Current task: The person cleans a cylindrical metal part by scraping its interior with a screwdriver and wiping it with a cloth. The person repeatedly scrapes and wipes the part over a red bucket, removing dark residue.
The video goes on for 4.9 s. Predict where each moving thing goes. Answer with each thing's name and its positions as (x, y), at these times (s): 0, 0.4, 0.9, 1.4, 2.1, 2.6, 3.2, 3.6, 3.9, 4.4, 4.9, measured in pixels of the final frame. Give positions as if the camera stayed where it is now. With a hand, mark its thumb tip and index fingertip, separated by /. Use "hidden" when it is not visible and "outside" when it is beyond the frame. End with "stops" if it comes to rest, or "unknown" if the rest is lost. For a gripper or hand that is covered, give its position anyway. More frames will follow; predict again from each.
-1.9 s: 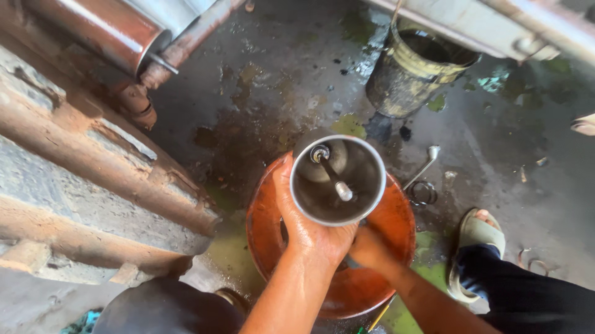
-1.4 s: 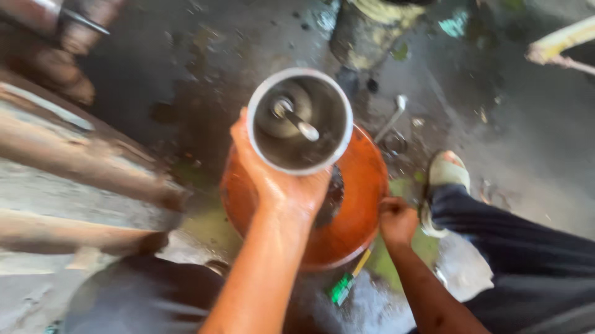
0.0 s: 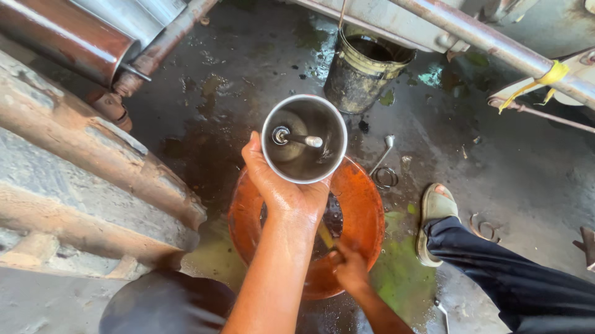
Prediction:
brown cylindrical metal filter housing with central bolt: (302, 139) (296, 134) (296, 147) (307, 164) (323, 171) (332, 175) (334, 176) (342, 169) (330, 181) (331, 174) (333, 173)
screwdriver with green handle and yellow shaft: (333, 249) (327, 246) (370, 197) (461, 148) (363, 189) (386, 167) (394, 169) (392, 168) (381, 174) (364, 183) (358, 185)
left hand: (252, 133)/(285, 113) (247, 132)/(280, 110) (244, 138)/(274, 129) (261, 145)/(285, 143) (281, 148)/(308, 139) (292, 148)/(323, 145) (291, 152)/(322, 146) (290, 149)/(322, 145) (287, 148)/(310, 150) (283, 148)/(311, 141) (280, 149)/(309, 139)
right hand: (334, 255)/(334, 245) (332, 254)/(328, 245) (386, 210)/(379, 196) (474, 166)/(473, 166) (347, 225)/(351, 192) (372, 201)/(365, 175) (381, 207)/(374, 180) (378, 196)/(379, 179) (364, 201)/(369, 179) (352, 206)/(358, 185) (354, 207)/(355, 192)

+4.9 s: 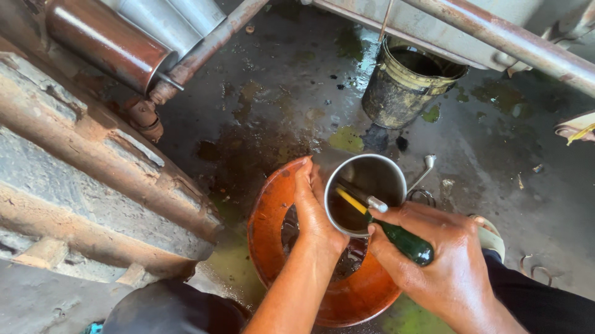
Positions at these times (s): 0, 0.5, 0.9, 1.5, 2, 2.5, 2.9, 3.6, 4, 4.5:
brown cylindrical metal filter housing with central bolt: (358, 190) (362, 193) (367, 193) (360, 198) (354, 209) (356, 201) (355, 200) (353, 196) (362, 195) (359, 203)
screwdriver with green handle and yellow shaft: (377, 221) (393, 223) (400, 220) (394, 215) (393, 224) (377, 232) (383, 216) (380, 222) (397, 220) (392, 238)
left hand: (303, 161)/(336, 152) (310, 157)/(340, 154) (314, 156)/(343, 154) (309, 165)/(338, 158) (312, 169)/(348, 166) (312, 167)/(344, 164) (309, 170)/(343, 166) (304, 163)/(334, 157) (313, 158)/(342, 151) (321, 155)/(334, 164)
right hand: (376, 234)/(379, 218) (390, 230)/(392, 217) (397, 230)/(398, 213) (394, 232)/(392, 207) (394, 243)/(395, 218) (376, 246)/(375, 223) (381, 237)/(387, 213) (378, 241)/(380, 212) (399, 244)/(395, 213) (391, 251)/(388, 224)

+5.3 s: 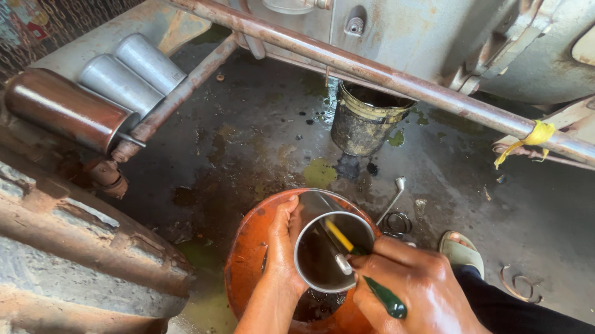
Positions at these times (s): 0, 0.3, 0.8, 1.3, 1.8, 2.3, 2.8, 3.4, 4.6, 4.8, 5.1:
brown cylindrical metal filter housing with central bolt: (333, 241) (335, 242) (335, 240) (332, 227) (307, 226) (305, 231) (320, 243) (321, 240) (322, 240) (322, 239) (317, 239)
screwdriver with green handle and yellow shaft: (360, 265) (363, 268) (361, 264) (351, 255) (350, 231) (350, 248) (365, 257) (361, 273) (326, 278) (329, 276) (334, 277)
left hand: (291, 197)/(312, 201) (293, 196)/(313, 204) (290, 200)/(316, 200) (287, 197)/(316, 198) (274, 194)/(296, 198) (274, 195)/(303, 199) (280, 199)/(282, 197) (280, 196)/(292, 198) (270, 205)/(298, 200) stops
right hand: (370, 292)/(357, 275) (372, 290)/(357, 273) (369, 284)/(361, 269) (351, 266)/(344, 252) (349, 240)/(353, 220) (348, 264)/(347, 243) (364, 278)/(365, 252) (363, 291)/(361, 262) (325, 305)/(326, 276) (325, 305)/(325, 275) (332, 305)/(329, 277)

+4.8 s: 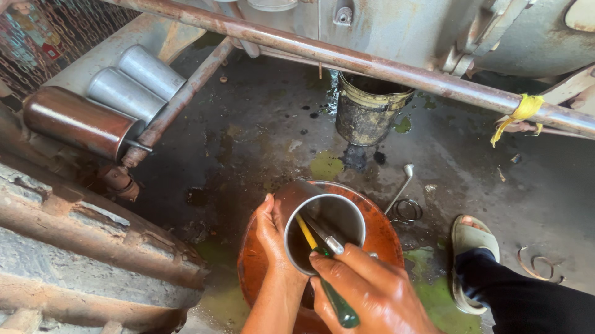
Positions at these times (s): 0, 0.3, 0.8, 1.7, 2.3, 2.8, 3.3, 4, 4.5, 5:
brown cylindrical metal filter housing with central bolt: (319, 227) (314, 228) (319, 229) (322, 233) (316, 230) (325, 223) (307, 205) (298, 197) stops
screwdriver with green handle and yellow shaft: (320, 260) (324, 260) (342, 263) (355, 257) (349, 252) (361, 228) (439, 203) (445, 210) (437, 212) (409, 193)
left hand: (265, 198)/(293, 191) (263, 196)/(295, 188) (267, 198)/(292, 192) (271, 194)/(294, 192) (269, 194)/(292, 193) (271, 190)/(286, 187) (255, 185)/(266, 177) (287, 176)/(260, 159) (293, 180)/(265, 163) (293, 179)/(264, 161)
right hand: (318, 286)/(316, 259) (324, 286)/(319, 260) (339, 277)/(337, 260) (353, 279)/(350, 251) (349, 277)/(347, 252) (362, 246)/(363, 227) (467, 211)/(459, 198) (465, 215)/(458, 205) (453, 214)/(446, 208) (412, 200)/(409, 192)

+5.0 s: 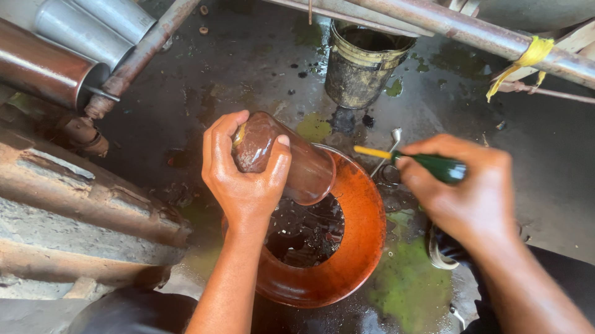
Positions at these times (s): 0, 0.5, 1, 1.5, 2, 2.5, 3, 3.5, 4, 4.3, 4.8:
brown cylindrical metal filter housing with central bolt: (284, 159) (291, 163) (289, 159) (285, 154) (282, 142) (296, 138) (295, 148) (295, 157) (289, 168) (289, 174) (292, 182)
screwdriver with green handle and yellow shaft: (403, 160) (339, 217) hidden hidden hidden hidden (323, 229) stops
small dark blue cloth: hidden hidden (325, 241) (336, 229) (368, 194) (358, 242) (361, 234) (353, 200) (342, 153) (342, 140) (298, 175)
left hand: (280, 138)/(247, 115) (243, 133)/(244, 135) (227, 141)/(252, 139) (222, 141)/(252, 132) (220, 135)/(243, 131) (232, 135)/(257, 131) (234, 141)/(259, 135) (234, 144)/(258, 139) (233, 148)/(258, 139) (240, 155)/(265, 146) (246, 159)/(273, 151)
right hand: (407, 166)/(405, 156) (347, 224)/(344, 218) (322, 259)/(312, 248) (331, 214)/(328, 214) (360, 211)/(350, 197) (355, 256)/(349, 247) (354, 246)/(348, 243) (341, 178)/(350, 205) (339, 161)/(324, 147) (326, 154)/(321, 121) (327, 136)/(322, 146)

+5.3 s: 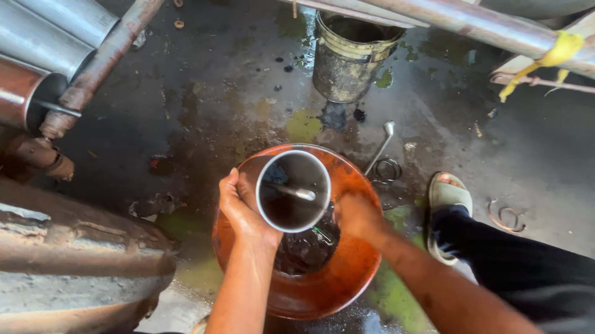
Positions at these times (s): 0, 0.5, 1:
brown cylindrical metal filter housing with central bolt: (284, 189) (276, 185) (258, 174)
screwdriver with green handle and yellow shaft: (320, 234) (320, 223) (378, 193)
small dark blue cloth: (275, 176) (268, 174) (245, 168)
left hand: (232, 171)/(258, 160) (221, 176)/(241, 172) (197, 178)/(226, 154)
right hand: (338, 216)/(338, 216) (326, 237)/(330, 232) (373, 179)/(371, 171)

